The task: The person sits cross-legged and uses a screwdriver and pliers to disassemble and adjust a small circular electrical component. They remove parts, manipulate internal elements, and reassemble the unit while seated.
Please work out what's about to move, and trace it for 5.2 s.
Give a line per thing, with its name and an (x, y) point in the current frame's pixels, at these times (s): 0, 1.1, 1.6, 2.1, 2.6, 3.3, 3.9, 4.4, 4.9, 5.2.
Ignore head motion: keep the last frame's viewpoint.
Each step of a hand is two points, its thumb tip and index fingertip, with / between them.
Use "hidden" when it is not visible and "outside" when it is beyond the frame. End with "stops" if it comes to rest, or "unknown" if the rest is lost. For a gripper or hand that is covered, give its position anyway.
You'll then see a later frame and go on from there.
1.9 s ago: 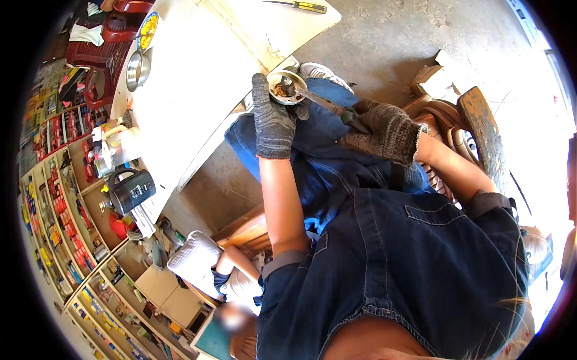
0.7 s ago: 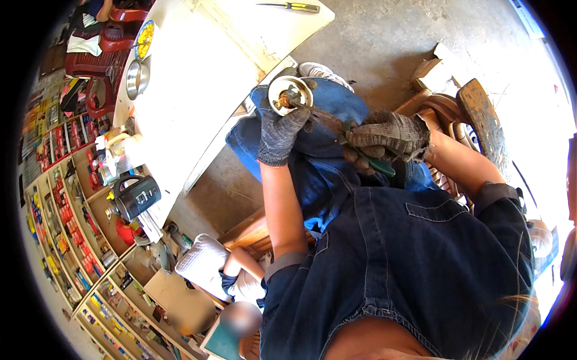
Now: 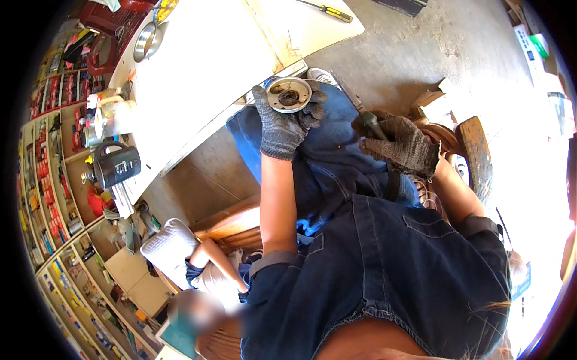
round metal motor end cap: (289, 94) (297, 140) (307, 139) (313, 130) (318, 101) (322, 83) (325, 72) (326, 82) (329, 89) (333, 86)
green-handled needle-nose pliers: (362, 113) (349, 157) (352, 151) (347, 136) (347, 121) (345, 103) (349, 86) (354, 100) (357, 105) (357, 106)
left hand: (247, 88)/(307, 80) (271, 158)/(310, 118) (296, 152)/(317, 121) (303, 136)/(326, 112) (286, 78)/(318, 69) (299, 69)/(316, 64) (303, 58)/(327, 56) (278, 66)/(327, 56) (290, 66)/(333, 69) (303, 59)/(338, 69)
right hand: (362, 145)/(358, 134) (377, 182)/(364, 168) (379, 176)/(362, 165) (370, 156)/(363, 148) (364, 133)/(353, 143) (354, 118)/(359, 105) (354, 105)/(361, 94) (361, 110)/(363, 121) (363, 115)/(365, 126) (356, 121)/(357, 122)

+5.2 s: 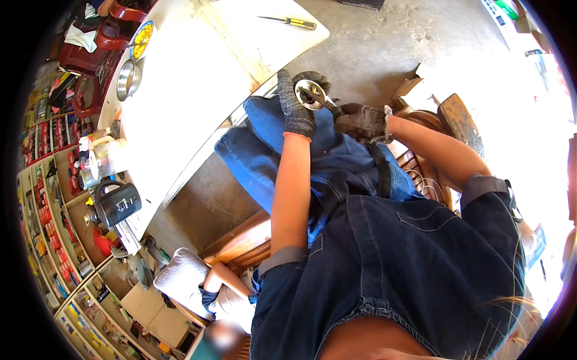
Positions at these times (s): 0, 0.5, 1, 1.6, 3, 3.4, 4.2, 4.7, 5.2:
round metal motor end cap: (309, 94) (294, 82) (303, 67) (313, 49) (287, 60) (325, 44) stops
green-handled needle-nose pliers: (335, 110) (325, 99) (325, 80) (326, 47) (350, 92) (350, 101) (362, 127) (365, 187) (365, 80)
small black plastic piece: hidden hidden hidden hidden (324, 62) (324, 70) (328, 97) hidden hidden
left hand: (276, 74)/(311, 77) (268, 74)/(300, 74) (274, 70)/(303, 69) (285, 45)/(303, 57) (269, 54)/(250, 53) (312, 86)/(312, 75) (311, 101)/(314, 89) (261, 81)/(264, 75) (276, 80)/(276, 75)
right hand: (337, 125)/(339, 125) (335, 114)/(337, 101) (339, 78)/(340, 72) (343, 36)/(340, 29) (381, 100)/(362, 121) (386, 112)/(364, 135) (398, 133)/(382, 162) (410, 152)/(391, 177) (361, 84)/(363, 91)

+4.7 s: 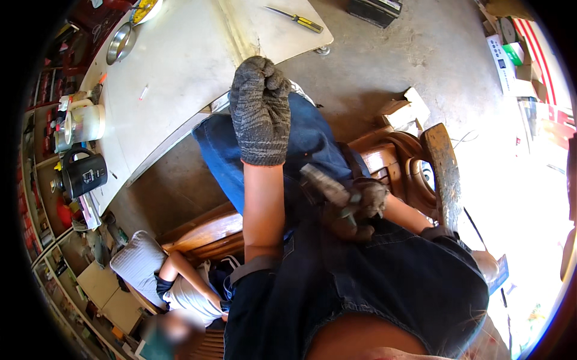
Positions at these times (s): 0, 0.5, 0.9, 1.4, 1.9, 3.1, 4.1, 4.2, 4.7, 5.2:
round metal motor end cap: (322, 49) (322, 49) (322, 49) (322, 49) hidden (397, 58) (366, 101) (368, 95) (340, 52) (345, 52)
green-handled needle-nose pliers: (341, 197) (356, 92) (350, 98) (346, 92) (318, 51) (410, 52) (370, 110) (378, 113) (392, 116) (370, 120)
left hand: (258, 71)/(262, 65) (273, 73)/(274, 68) (248, 53)/(248, 50) (229, 43)/(229, 44) (228, 39)/(227, 38) (258, 46)/(240, 36) (377, 126)/(339, 59) (382, 129)/(338, 51) (309, 55)/(334, 31) (299, 43)/(340, 29)
right hand: (392, 170)/(369, 192) (351, 95)/(351, 102) (341, 95)/(350, 104) (342, 96)/(347, 103) (317, 51)/(321, 55) (401, 69)/(384, 67) (357, 130)/(358, 121) (367, 134)/(373, 123) (397, 132)/(375, 114) (371, 138)/(352, 137)

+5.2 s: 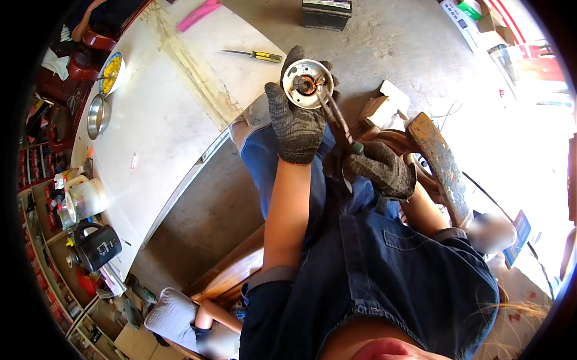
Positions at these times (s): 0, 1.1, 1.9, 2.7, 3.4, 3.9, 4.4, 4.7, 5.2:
round metal motor end cap: (307, 84) (307, 91) (305, 90) (300, 92) (302, 93) (306, 95) (312, 90) (315, 101) (306, 96)
green-handled needle-nose pliers: (350, 140) (330, 134) (323, 131) (327, 131) (327, 131) (326, 138) (339, 130) (345, 135) (331, 140)
left hand: (262, 86)/(298, 57) (262, 87)/(301, 66) (271, 82)/(300, 70) (270, 82)/(291, 70) (276, 79)/(297, 71) (275, 79)/(300, 71) (273, 78)/(299, 71) (286, 73)/(320, 79) (276, 73)/(304, 71)
right hand: (355, 160)/(338, 161) (333, 152)/(334, 149) (322, 146)/(326, 146) (336, 157)/(332, 143) (338, 151)/(333, 148) (347, 135)/(339, 158) (349, 139)/(340, 148) (348, 146)/(353, 152) (350, 139)/(333, 153)

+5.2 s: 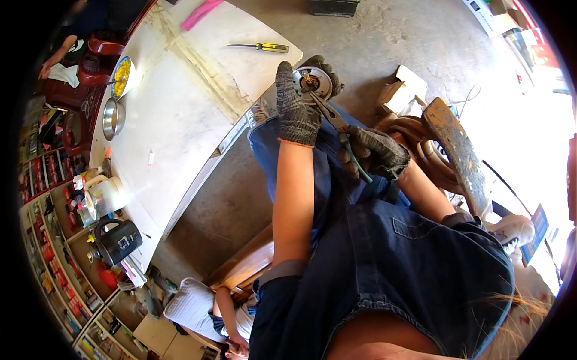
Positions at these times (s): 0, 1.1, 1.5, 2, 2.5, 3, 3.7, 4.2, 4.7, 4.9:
round metal motor end cap: (312, 85) (310, 81) (313, 79) (310, 77) (297, 77) (291, 74) (287, 88) (282, 89) (290, 85) (292, 85)
green-handled needle-nose pliers: (342, 129) (343, 118) (340, 118) (333, 124) (324, 117) (342, 103) (325, 136) (316, 136) (323, 128) (323, 129)
left hand: (281, 64)/(310, 59) (283, 67)/(302, 58) (288, 65)/(304, 58) (276, 63)/(305, 52) (265, 75)/(284, 56) (258, 75)/(281, 59) (250, 86)/(287, 60) (246, 89)/(279, 64) (252, 85)/(287, 56) (258, 86)/(289, 61)
right hand: (361, 127)/(344, 142) (366, 133)/(354, 129) (343, 130)/(345, 136) (353, 120)/(332, 133) (343, 115)/(328, 128) (341, 126)/(335, 120) (337, 153)/(344, 170) (335, 149)/(319, 165) (345, 127)/(329, 142) (344, 132)/(321, 144)

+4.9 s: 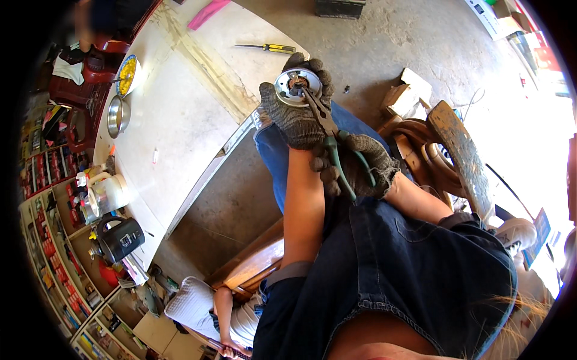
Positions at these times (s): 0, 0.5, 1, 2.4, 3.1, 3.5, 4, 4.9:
round metal motor end cap: (298, 86) (299, 88) (309, 87) (317, 83) (314, 81) (318, 80) (324, 79) (318, 83)
green-handled needle-nose pliers: (329, 130) (331, 132) (334, 134) (348, 121) (374, 103) (345, 133) (337, 131) (332, 130)
left hand: (264, 87)/(296, 62) (267, 88)/(299, 66) (270, 88)/(302, 67) (286, 73)/(316, 62) (281, 75)/(312, 58) (285, 74)/(316, 58) (292, 70)/(318, 58) (285, 72)/(313, 63)
right hand: (350, 133)/(327, 145) (351, 150)/(313, 162) (347, 174)/(314, 158) (349, 132)/(353, 121) (372, 127)/(346, 117) (350, 157)/(332, 158) (344, 152)/(323, 163) (343, 131)/(330, 155)

